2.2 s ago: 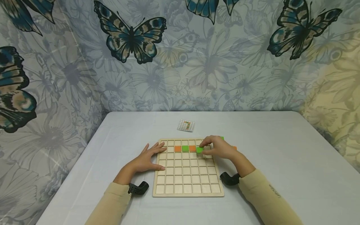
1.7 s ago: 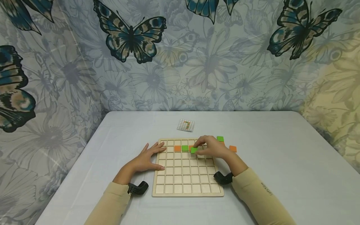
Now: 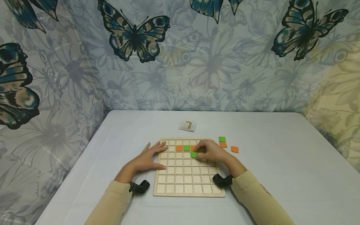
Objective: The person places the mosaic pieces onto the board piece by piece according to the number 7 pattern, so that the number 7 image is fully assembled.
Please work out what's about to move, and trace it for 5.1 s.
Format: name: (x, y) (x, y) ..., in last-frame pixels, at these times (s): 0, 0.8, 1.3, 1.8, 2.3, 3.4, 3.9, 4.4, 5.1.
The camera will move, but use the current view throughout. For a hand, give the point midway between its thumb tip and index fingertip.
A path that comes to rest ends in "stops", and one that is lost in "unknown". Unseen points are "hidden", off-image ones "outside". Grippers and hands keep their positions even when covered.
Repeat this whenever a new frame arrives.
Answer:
right hand: (200, 156) (201, 154) (212, 150) (223, 146) (226, 146) stops

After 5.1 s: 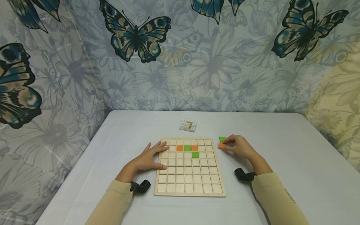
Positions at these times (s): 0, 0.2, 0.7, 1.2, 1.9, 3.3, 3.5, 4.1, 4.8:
orange square tile: (222, 146) (220, 146) (215, 145) (208, 149) (201, 154) (195, 161) stops
right hand: (229, 146) (227, 146) (221, 146) (214, 150) (205, 156) (200, 163) (200, 163) (203, 160) (216, 140)

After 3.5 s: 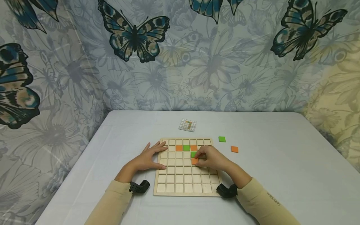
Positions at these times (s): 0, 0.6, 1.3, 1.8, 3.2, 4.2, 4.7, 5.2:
green square tile: (222, 139) (222, 139) (222, 139) (222, 139) (222, 139) (221, 138) (217, 139) (212, 141)
right hand: (200, 163) (202, 160) (216, 140) (224, 136) (228, 139) (227, 139) (223, 139) (218, 142)

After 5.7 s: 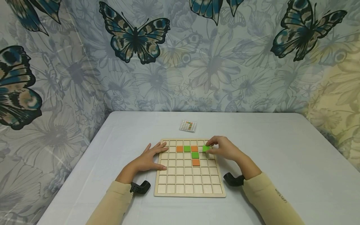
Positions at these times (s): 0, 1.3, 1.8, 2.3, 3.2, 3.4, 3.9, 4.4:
green square tile: (206, 149) (196, 168) (196, 170) stops
right hand: (211, 149) (201, 170) (201, 172) (201, 173) (215, 162) (220, 160) (233, 153) (241, 150)

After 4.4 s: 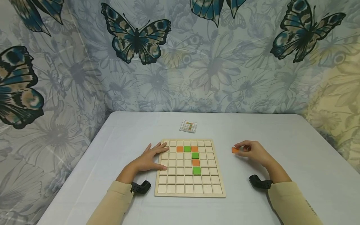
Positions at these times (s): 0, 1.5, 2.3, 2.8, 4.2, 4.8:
orange square tile: (235, 150) (236, 151) (226, 151) (217, 154) (199, 173) (197, 178)
right hand: (241, 150) (243, 152) (233, 152) (224, 156) (205, 174) (203, 180)

